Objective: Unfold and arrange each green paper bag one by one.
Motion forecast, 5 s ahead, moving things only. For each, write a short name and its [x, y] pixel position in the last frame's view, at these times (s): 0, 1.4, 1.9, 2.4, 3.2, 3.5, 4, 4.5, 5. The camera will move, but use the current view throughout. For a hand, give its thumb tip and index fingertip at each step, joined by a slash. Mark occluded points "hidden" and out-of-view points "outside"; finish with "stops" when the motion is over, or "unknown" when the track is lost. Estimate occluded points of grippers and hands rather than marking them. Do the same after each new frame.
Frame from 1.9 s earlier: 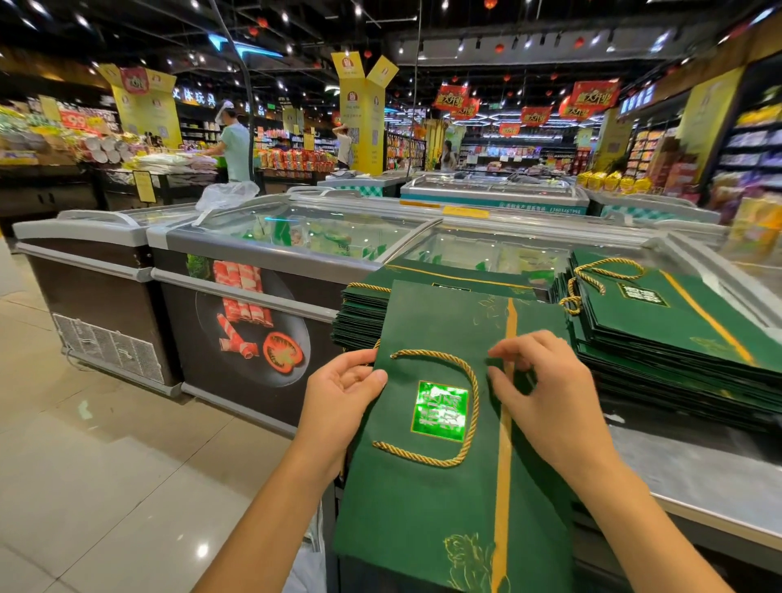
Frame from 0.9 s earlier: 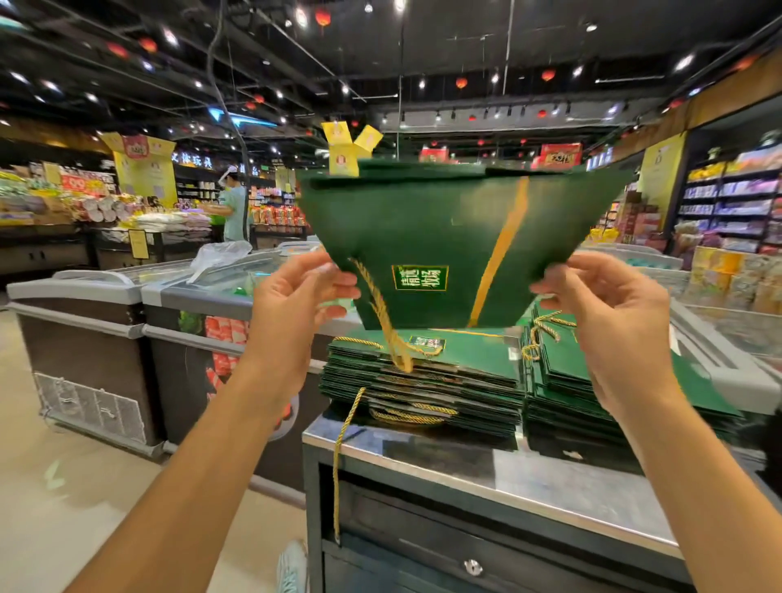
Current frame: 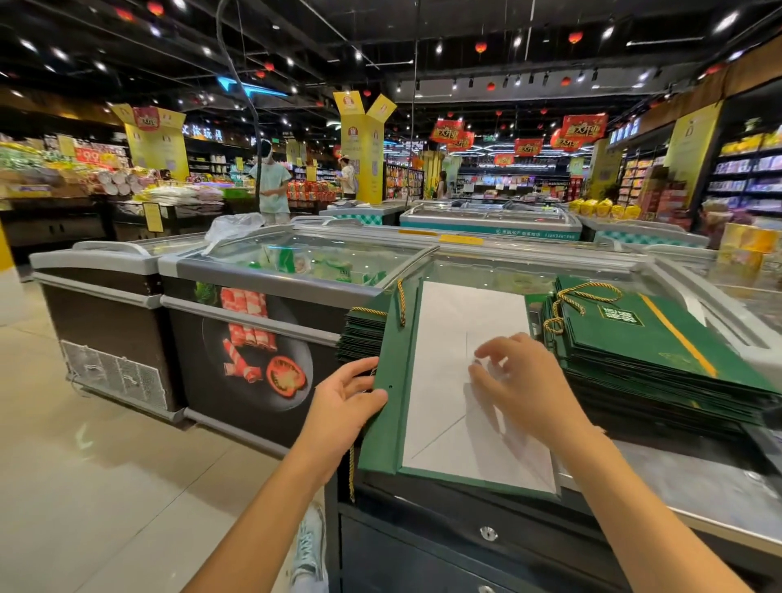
left hand: [385, 395]/[383, 363] [389, 395]/[384, 367] [389, 395]/[385, 367] [391, 393]/[386, 365] [378, 393]/[388, 365] [381, 389]/[388, 359] [391, 386]/[398, 365] [358, 376]/[364, 371] [391, 404]/[391, 368]
right hand: [468, 362]/[471, 350] [500, 193]/[483, 202] [465, 242]/[464, 259] [412, 363]/[405, 367] [407, 388]/[399, 386] [403, 393]/[398, 387] [406, 390]/[388, 370] [403, 387]/[386, 372] [403, 391]/[400, 386]

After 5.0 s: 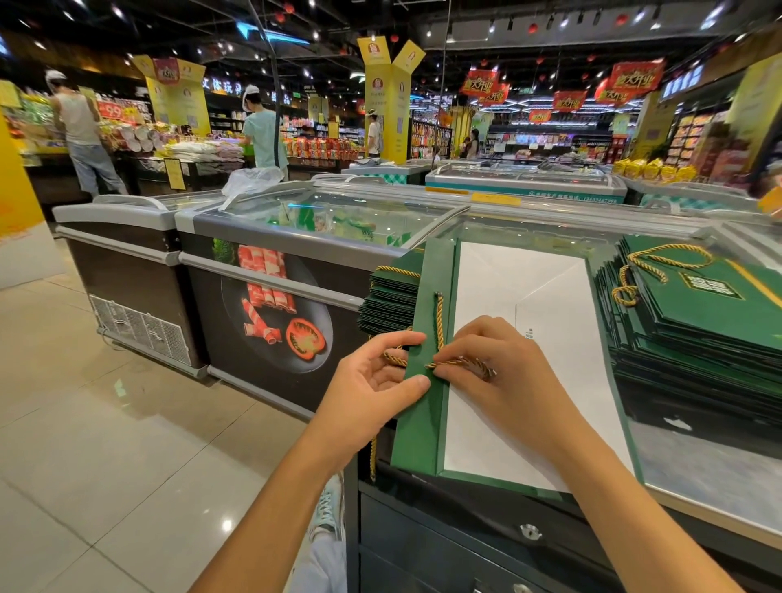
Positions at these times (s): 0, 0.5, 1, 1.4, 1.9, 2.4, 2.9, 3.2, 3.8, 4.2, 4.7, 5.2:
green paper bag with gold rope handles: [507, 352] [506, 356] [509, 354] [527, 259] [607, 249] [595, 285] [755, 240] [780, 281] [760, 295] stops
left hand: [425, 382]/[427, 339] [421, 387]/[422, 343] [427, 369]/[425, 320] [474, 283]/[443, 212] [577, 280]/[576, 215] [507, 329]/[502, 286] [632, 254]/[638, 232] [685, 282]/[676, 267] [721, 271]/[703, 250] [702, 306]/[686, 282] [630, 252]/[621, 259] [403, 263]/[386, 272]
right hand: [441, 367]/[437, 361] [449, 359]/[442, 348] [470, 332]/[468, 320] [544, 261]/[541, 241] [625, 268]/[620, 207] [714, 306]/[729, 258] outside outside [775, 282]/[781, 264] [741, 316]/[747, 293] outside [552, 291]/[597, 302]

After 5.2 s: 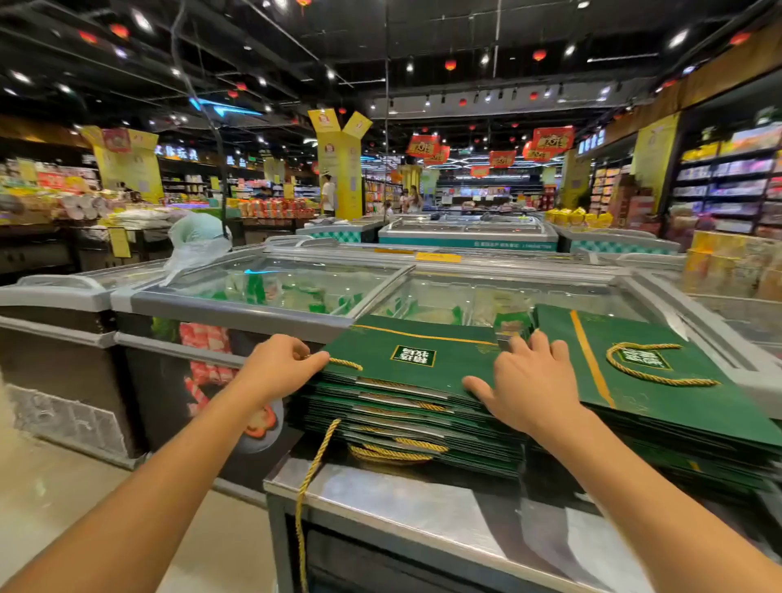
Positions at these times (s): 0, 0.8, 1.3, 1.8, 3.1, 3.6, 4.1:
green paper bag with gold rope handles: [413, 355] [395, 344] [388, 388] [390, 389] [384, 411] [400, 411] [383, 405]
left hand: [327, 354]/[313, 361] [303, 336]/[298, 326] [255, 408]/[258, 391] [268, 496]/[268, 467] [235, 536]/[245, 501] [374, 392]/[377, 371] [443, 434]/[454, 423]
right hand: [463, 373]/[506, 377] [485, 335]/[513, 362] [506, 407]/[519, 407] [511, 427]/[518, 430] [476, 482]/[466, 454] [470, 492]/[472, 470] [477, 480]/[476, 459]

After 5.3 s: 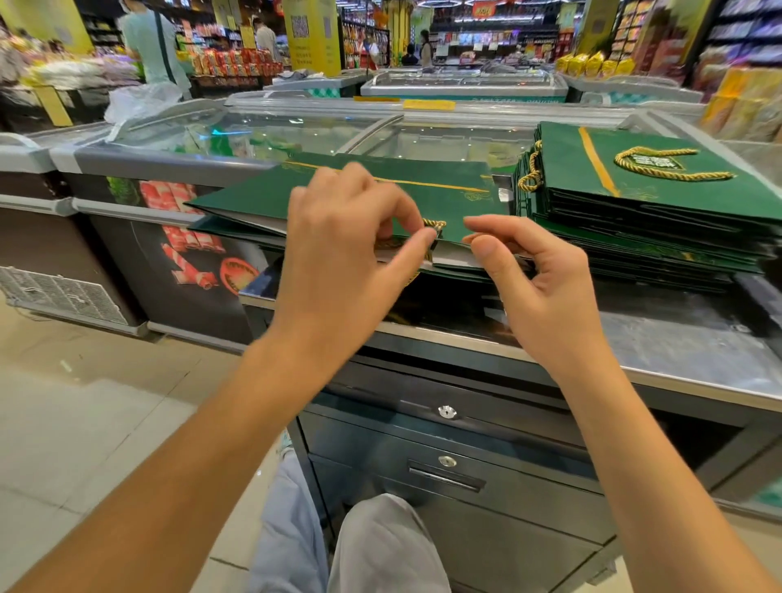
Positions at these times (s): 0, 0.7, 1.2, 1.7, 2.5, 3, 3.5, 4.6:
green paper bag with gold rope handles: [391, 198] [375, 197] stops
left hand: [430, 231]/[412, 232] [421, 255]/[423, 255] [423, 272]/[424, 286] [382, 292]/[386, 304] [293, 233]/[323, 248] [292, 230]/[318, 254] [294, 235]/[316, 254] [292, 243]/[317, 243]
right hand: [480, 241]/[466, 227] [469, 241]/[437, 232] [481, 237]/[451, 234] [482, 239]/[455, 238] [359, 240]/[349, 208] [333, 193]/[330, 199] [404, 151]/[414, 156] [428, 190]/[437, 174]

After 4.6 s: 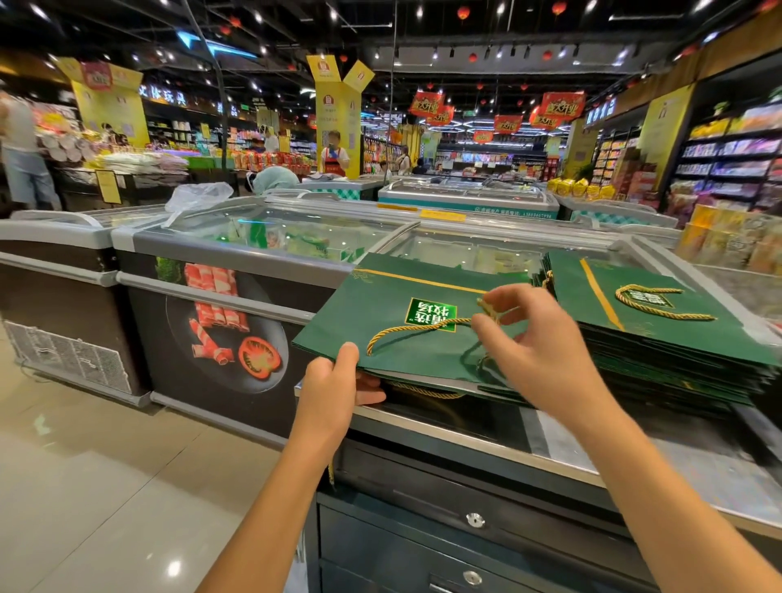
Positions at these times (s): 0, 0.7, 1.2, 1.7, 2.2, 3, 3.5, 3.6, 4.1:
green paper bag with gold rope handles: [428, 318] [418, 268] [487, 233] [416, 310] [427, 320] stops
left hand: [353, 347]/[373, 348] [375, 292]/[394, 303] [422, 345]/[429, 345] [317, 331]/[333, 316] [354, 287]/[343, 279] [465, 266]/[460, 270] [449, 195]/[452, 194] [444, 197]/[447, 196] [340, 293]/[328, 296]
right hand: [475, 318]/[480, 305] [474, 279]/[452, 231] [547, 248]/[545, 225] [525, 330]/[510, 324] [517, 356]/[516, 352] [518, 357]/[524, 351] [515, 360]/[518, 352] [515, 361]/[519, 352] [522, 351]/[526, 350]

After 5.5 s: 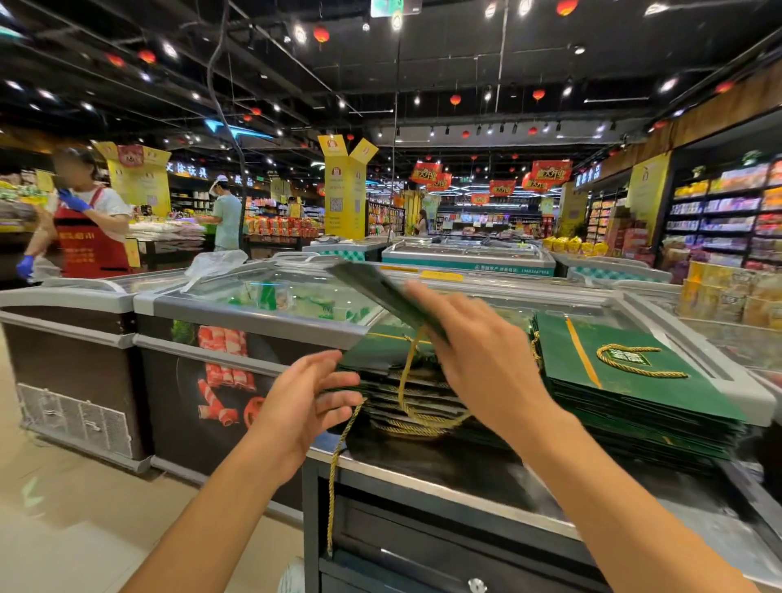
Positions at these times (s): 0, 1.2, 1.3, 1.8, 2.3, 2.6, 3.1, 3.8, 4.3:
green paper bag with gold rope handles: [403, 306] [542, 299] [580, 313] [639, 354] [625, 360] stops
left hand: [338, 360]/[346, 357] [450, 324]/[437, 291] [484, 319]/[464, 293] [536, 354]/[518, 335] [596, 345]/[583, 323] [599, 364]/[585, 342] [597, 371]/[580, 350] [391, 368]/[390, 357] [371, 371]/[365, 363]
right hand: [435, 323]/[420, 271] [644, 336]/[654, 316] [675, 344]/[686, 327] [735, 403]/[743, 392] [623, 359]/[635, 339] [615, 372]/[627, 352] [612, 380]/[623, 360] [465, 364]/[463, 353] [453, 382]/[465, 385]

